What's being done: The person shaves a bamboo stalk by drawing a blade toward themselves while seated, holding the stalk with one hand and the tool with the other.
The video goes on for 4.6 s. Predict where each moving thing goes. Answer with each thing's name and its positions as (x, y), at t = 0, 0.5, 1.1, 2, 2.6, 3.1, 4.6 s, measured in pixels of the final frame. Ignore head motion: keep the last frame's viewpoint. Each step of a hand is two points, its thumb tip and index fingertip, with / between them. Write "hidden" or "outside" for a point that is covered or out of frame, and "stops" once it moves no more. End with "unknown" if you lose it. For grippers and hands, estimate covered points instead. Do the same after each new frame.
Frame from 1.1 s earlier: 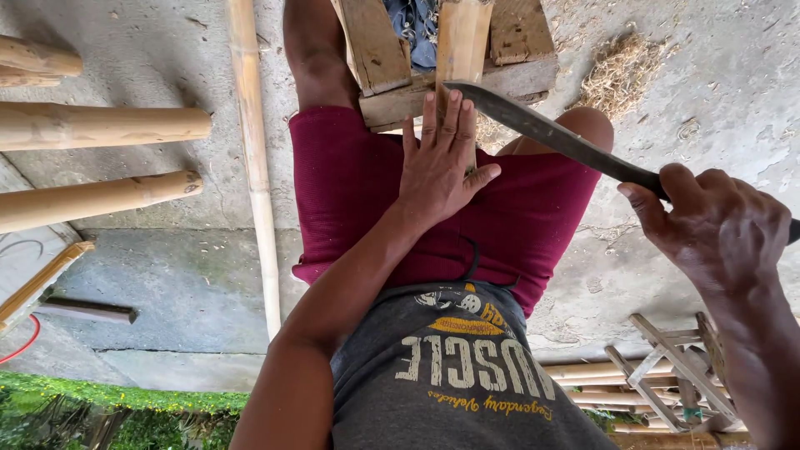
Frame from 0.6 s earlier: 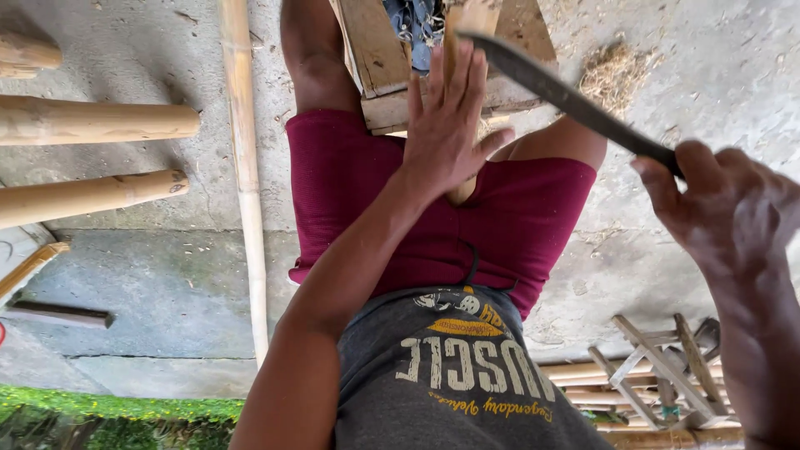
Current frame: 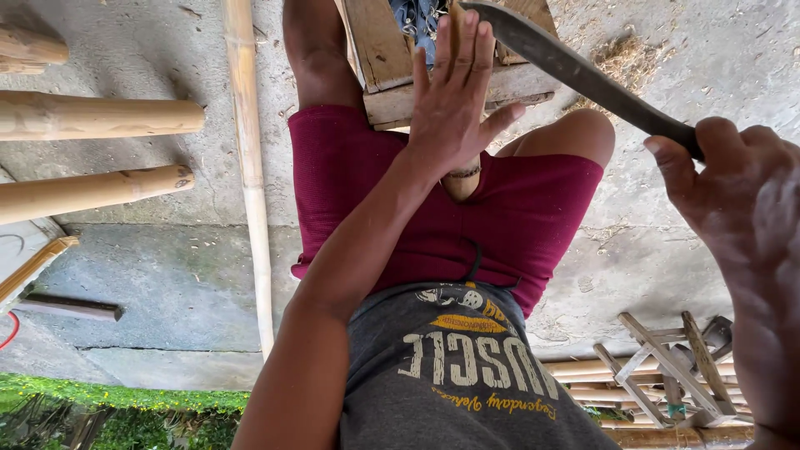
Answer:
long dark machete: (615, 99) (622, 81) (608, 101) (609, 115) (592, 137) (566, 138) (543, 100)
thick pale bamboo stalk: (466, 75) (468, 57) (468, 68) (472, 79) (476, 71) (469, 74) (451, 91)
left hand: (523, 110)/(480, 28) (525, 97)/(484, 10) (514, 122)/(474, 38) (510, 112)/(479, 27) (495, 132)/(473, 48) (487, 148)/(473, 61) (489, 104)/(467, 10)
right hand: (659, 145)/(709, 171) (665, 122)/(712, 144) (658, 147)/(704, 177) (642, 157)/(685, 199) (623, 172)/(643, 196) (599, 184)/(613, 192) (570, 140)/(575, 139)

